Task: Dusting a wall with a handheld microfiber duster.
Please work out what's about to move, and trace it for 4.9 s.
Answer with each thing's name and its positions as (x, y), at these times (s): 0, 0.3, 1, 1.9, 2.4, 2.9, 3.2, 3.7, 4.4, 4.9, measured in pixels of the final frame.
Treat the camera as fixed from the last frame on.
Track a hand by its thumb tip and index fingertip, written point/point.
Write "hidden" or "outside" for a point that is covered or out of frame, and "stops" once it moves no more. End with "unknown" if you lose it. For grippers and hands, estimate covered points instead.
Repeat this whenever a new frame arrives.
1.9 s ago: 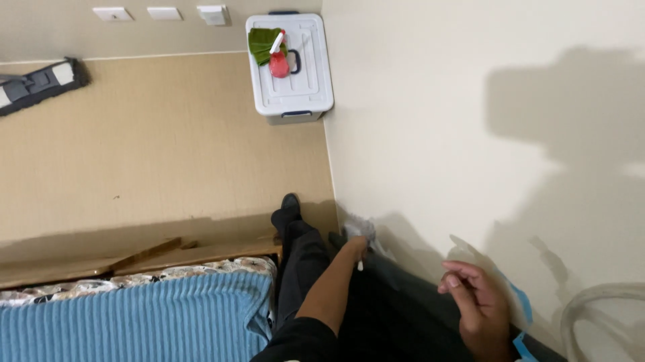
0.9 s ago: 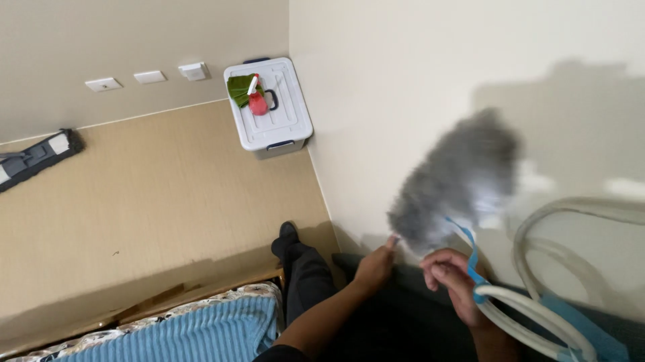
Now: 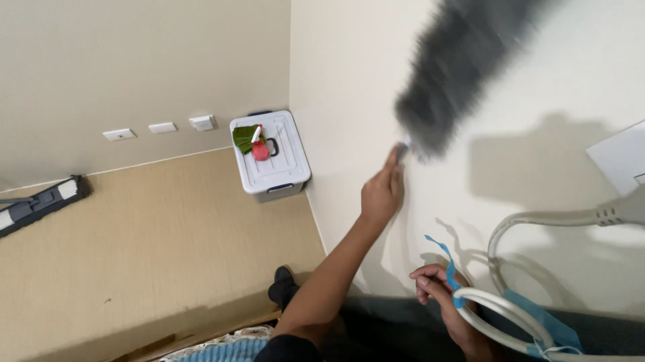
gray microfiber duster: (448, 85) (452, 47) outside outside outside outside outside (321, 51) (308, 132) (306, 107)
left hand: (401, 167)/(397, 142) (402, 119)/(397, 91) (371, 38)/(369, 14) (316, 37)/outside (321, 73)/(333, 37) (307, 99)/(311, 77) (321, 102)/(323, 85) (336, 104)/(334, 91) (321, 167)/(317, 157) (321, 141)/(319, 134)
right hand: (423, 279)/(415, 279) (424, 273)/(415, 273) (395, 217)/(389, 208) outside outside (347, 80)/(355, 57) (369, 50)/(377, 43) (336, 136)/(339, 135) (420, 156)/(413, 149) (360, 102)/(361, 101)

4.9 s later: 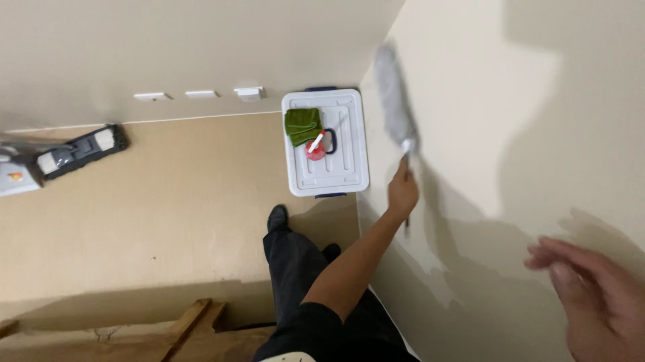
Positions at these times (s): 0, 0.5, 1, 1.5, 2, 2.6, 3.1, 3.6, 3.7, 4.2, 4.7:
gray microfiber duster: (400, 116) (298, 44) (56, 56) outside hidden outside outside outside outside outside outside
left hand: (408, 175)/(406, 158) (351, 165)/(336, 127) (168, 149)/(128, 111) outside outside outside outside outside outside outside outside
right hand: (561, 266)/(550, 245) (381, 219)/(381, 198) (224, 158)/(231, 155) outside outside outside outside outside outside outside outside

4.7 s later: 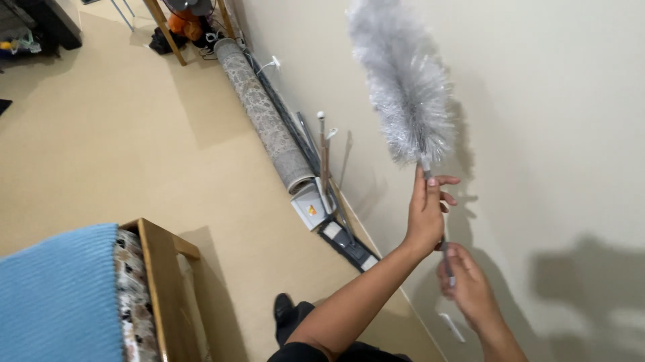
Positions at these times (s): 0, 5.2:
gray microfiber duster: (413, 111) (287, 5)
left hand: (433, 181)/(429, 159) (308, 31)/(302, 24)
right hand: (452, 252)/(439, 249) (463, 116)/(465, 116)

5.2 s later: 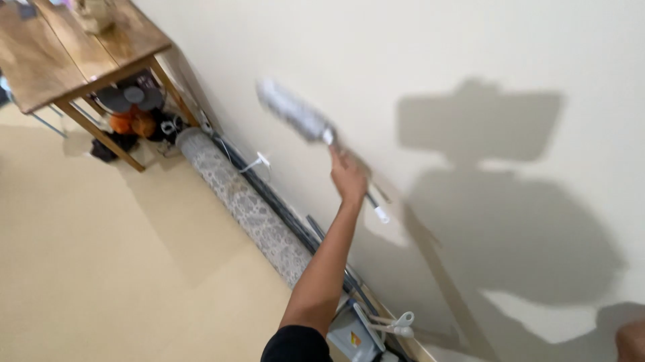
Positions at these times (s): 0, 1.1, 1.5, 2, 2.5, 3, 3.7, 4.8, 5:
gray microfiber duster: (307, 121) outside outside (301, 45) (300, 120) (276, 103) (233, 18) outside outside
left hand: (346, 153)/(333, 141) outside (362, 68)/(367, 20) (315, 181)/(318, 171) (288, 199)/(288, 194) (263, 179)/(264, 177) (266, 81)/(271, 78) outside outside
right hand: (617, 257)/(618, 255) outside outside (367, 89)/(365, 87) (346, 137)/(344, 133) (312, 131)/(313, 126) (289, 68)/(293, 60) (385, 36)/(386, 27) (386, 56)/(389, 45)

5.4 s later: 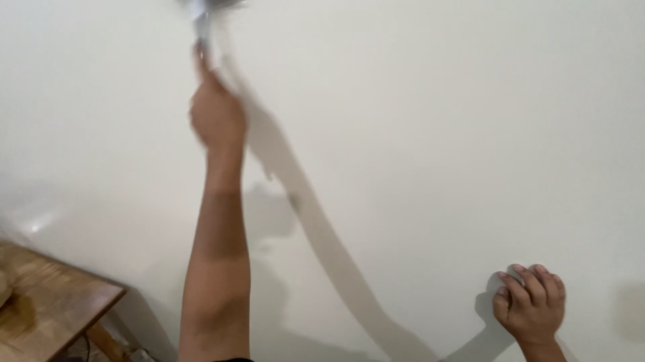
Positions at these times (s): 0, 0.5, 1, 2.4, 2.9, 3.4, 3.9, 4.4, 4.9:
gray microfiber duster: (202, 12) (409, 241) outside outside hidden hidden outside outside outside
left hand: (217, 84)/(198, 52) (411, 344)/(406, 324) outside outside outside outside outside outside outside
right hand: (504, 285)/(503, 274) (492, 361)/(515, 343) outside outside unknown

